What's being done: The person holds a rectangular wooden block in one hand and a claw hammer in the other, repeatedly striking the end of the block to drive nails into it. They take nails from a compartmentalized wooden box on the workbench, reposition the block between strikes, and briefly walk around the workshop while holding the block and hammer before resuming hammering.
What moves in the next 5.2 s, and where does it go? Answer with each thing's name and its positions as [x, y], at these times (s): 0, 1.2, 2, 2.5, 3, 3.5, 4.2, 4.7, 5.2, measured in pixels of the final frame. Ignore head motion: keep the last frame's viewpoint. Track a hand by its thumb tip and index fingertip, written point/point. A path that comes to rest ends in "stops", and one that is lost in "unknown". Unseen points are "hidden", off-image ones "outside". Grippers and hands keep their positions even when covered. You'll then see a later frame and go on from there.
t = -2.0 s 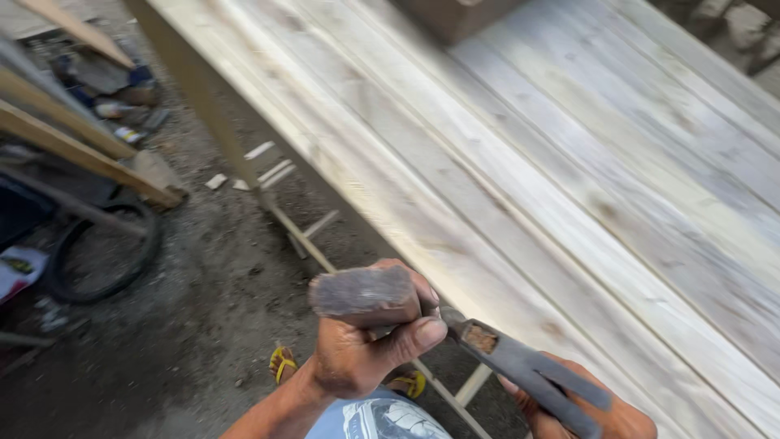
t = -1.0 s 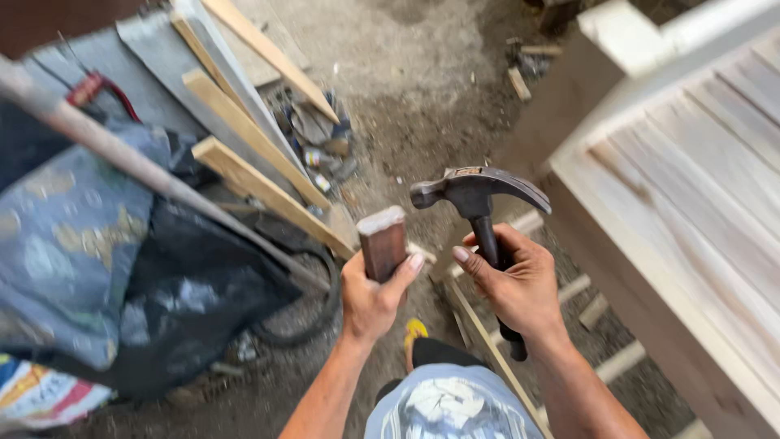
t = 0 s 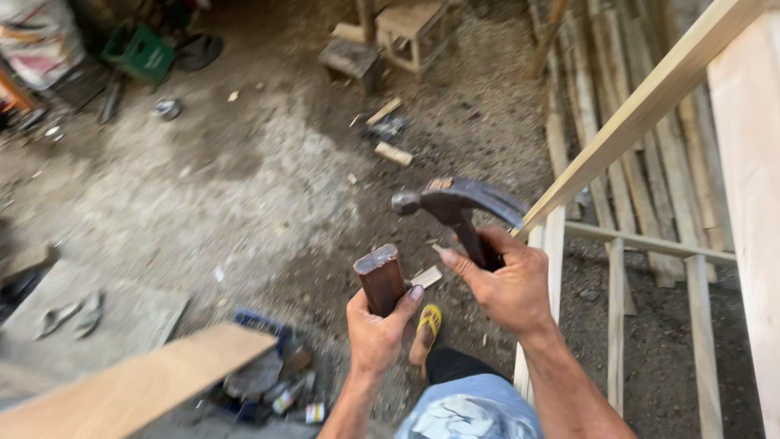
dark rectangular wooden block: [380, 282] outside outside outside outside outside outside outside outside
claw hammer: [464, 219] outside outside outside outside outside outside outside outside
left hand: [415, 288]/[407, 287] outside outside outside outside outside outside outside outside
right hand: [449, 252]/[463, 240] outside outside outside outside outside outside outside outside

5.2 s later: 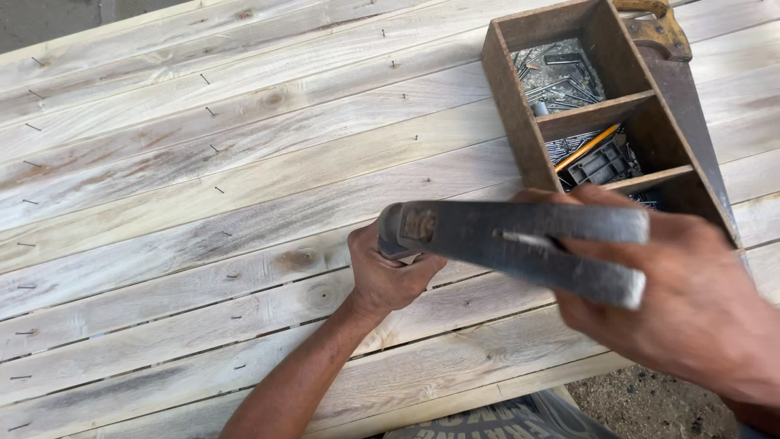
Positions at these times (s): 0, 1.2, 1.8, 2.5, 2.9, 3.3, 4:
dark rectangular wooden block: [392, 254] [386, 246] [398, 246] [385, 234] [374, 233] [406, 236] [382, 247]
claw hammer: [506, 241] [471, 210] [581, 182] [498, 212] [474, 225] [478, 226] [485, 218]
left hand: [444, 246]/[439, 231] [430, 242]/[422, 231] [438, 244]/[428, 232] [429, 235]/[422, 234] [423, 231]/[415, 234] [448, 245]/[436, 240] [436, 251]/[431, 252]
right hand: [563, 263]/[543, 228] [504, 247]/[514, 238] [543, 244]/[558, 245] [513, 254]/[524, 242] [494, 262]/[508, 242] [495, 271]/[512, 255] [502, 264]/[518, 251]

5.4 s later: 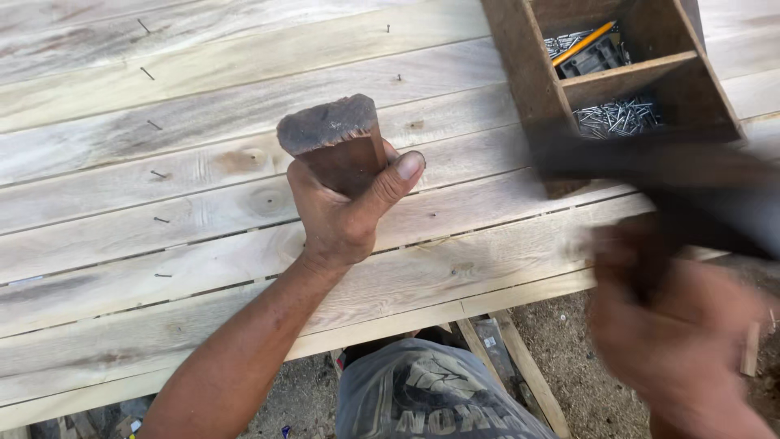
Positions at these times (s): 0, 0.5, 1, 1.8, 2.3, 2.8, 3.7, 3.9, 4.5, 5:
dark rectangular wooden block: [340, 151] [338, 147] [333, 145] [331, 136] [348, 148] [294, 136] [349, 145] [353, 141] [341, 165] [212, 216]
claw hammer: [658, 195] [481, 215] [474, 229] [645, 257] outside [600, 72] [487, 169] [480, 154] [466, 172] [456, 192]
left hand: [414, 162]/[401, 172] [410, 161]/[397, 168] [406, 162]/[395, 171] [361, 154]/[384, 156] [423, 132]/[426, 115] [327, 175]/[352, 173] [389, 165]/[403, 163] [399, 160]/[412, 159] [425, 203]/[408, 171] [321, 216]/[320, 196]
right hand: [577, 230]/[578, 227] [525, 250]/[533, 251] [525, 267]/[531, 257] [659, 146]/[647, 181] [646, 94]/[684, 90] [554, 183]/[584, 185] [535, 222]/[538, 214] [520, 210]/[530, 205] [500, 232]/[519, 216] [486, 263]/[514, 246]

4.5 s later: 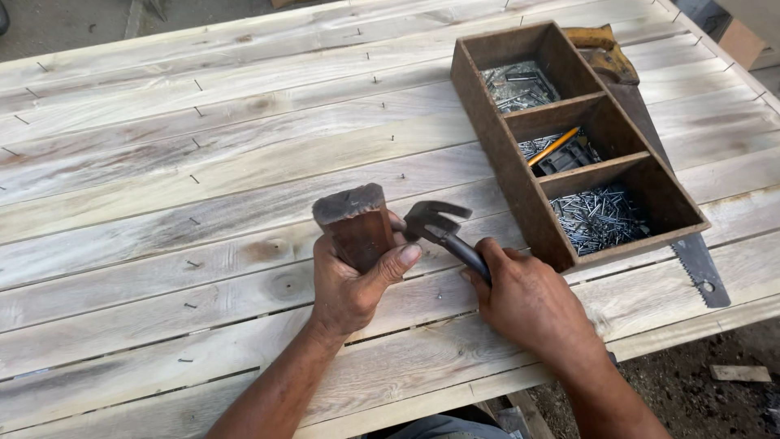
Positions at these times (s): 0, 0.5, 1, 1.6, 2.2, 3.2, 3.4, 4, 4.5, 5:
dark rectangular wooden block: [358, 228] [289, 252] [285, 120] [286, 73] [286, 85] [277, 70] [262, 25] [300, 9] [322, 26] [328, 28]
claw hammer: [445, 235] [436, 246] [426, 173] [427, 102] [447, 70] [420, 164] [417, 157] [394, 94] [413, 51] [404, 98]
left hand: [413, 250]/[401, 232] [351, 249]/[349, 241] [341, 124]/[339, 138] [327, 80]/[323, 101] [331, 91]/[325, 112] [319, 66]/[322, 79] [306, 25]/[312, 38] [333, 17]/[327, 33] [349, 51]/[339, 65] [347, 53]/[341, 66]
right hand: [474, 278]/[488, 266] [461, 296]/[481, 284] [438, 218]/[462, 217] [434, 151]/[453, 163] [436, 121]/[458, 130] [451, 205]/[460, 194] [438, 191]/[453, 189] [385, 134]/[412, 143] [394, 88]/[419, 89] [412, 136]/[428, 130]

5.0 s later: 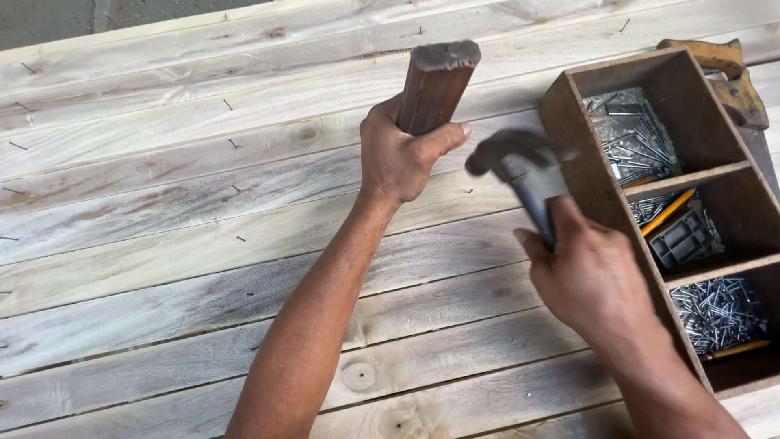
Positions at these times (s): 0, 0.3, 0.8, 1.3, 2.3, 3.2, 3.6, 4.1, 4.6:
dark rectangular wooden block: [435, 89] [428, 89] [430, 108] [430, 120] [415, 128] [410, 139] [416, 143] [405, 125] [393, 40]
claw hammer: [522, 178] [643, 136] [689, 155] [658, 153] [758, 116] [507, 131] [497, 152] [501, 152] [503, 150]
left hand: [462, 129]/[445, 136] [465, 129]/[446, 142] [466, 142]/[448, 144] [470, 149]/[453, 153] [455, 147]/[439, 154] [452, 153]/[438, 151] [453, 150]/[440, 151] [456, 136]/[444, 142] [440, 56]/[432, 71]
right hand: [531, 232]/[552, 225] [594, 228]/[636, 238] [617, 228]/[648, 235] [614, 230]/[637, 234] [669, 120]/[707, 94] [509, 189]/[538, 186] [521, 206]/[525, 199] [521, 208]/[532, 201] [515, 201]/[529, 194]

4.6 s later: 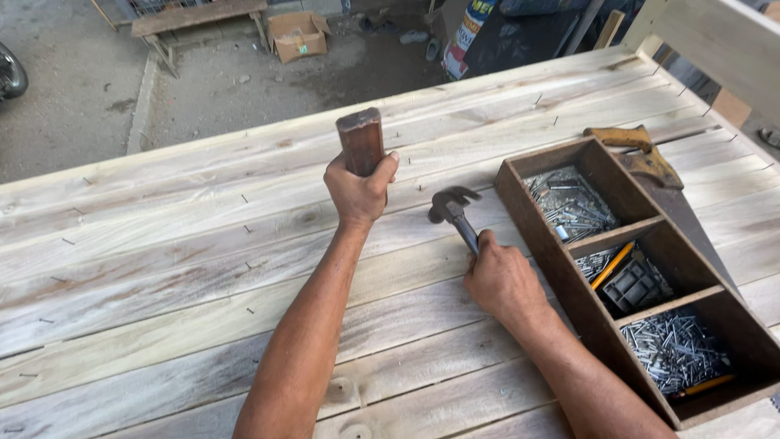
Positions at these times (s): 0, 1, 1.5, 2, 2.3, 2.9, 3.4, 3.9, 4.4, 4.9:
dark rectangular wooden block: [363, 146] [375, 152] [387, 164] [380, 164] [381, 166] [370, 166] [354, 159] [377, 138] [376, 133] [371, 130]
claw hammer: [458, 216] [461, 105] [473, 118] [459, 122] [431, 181] [441, 187] [448, 183] [427, 145] [455, 83] [457, 90]
left hand: [396, 154]/[393, 164] [405, 161]/[393, 165] [415, 172]/[402, 173] [412, 169]/[399, 175] [413, 169]/[399, 173] [405, 170]/[395, 177] [392, 156]/[389, 154] [410, 135]/[399, 144] [410, 139]/[401, 144] [404, 136]/[398, 146]
right hand: [472, 255]/[485, 249] [464, 163]/[485, 168] [477, 174]/[496, 182] [469, 178]/[483, 182] [460, 223]/[460, 202] [469, 228]/[470, 215] [468, 225]/[472, 215] [448, 186]/[452, 171] [456, 134]/[468, 134] [454, 135]/[465, 133]

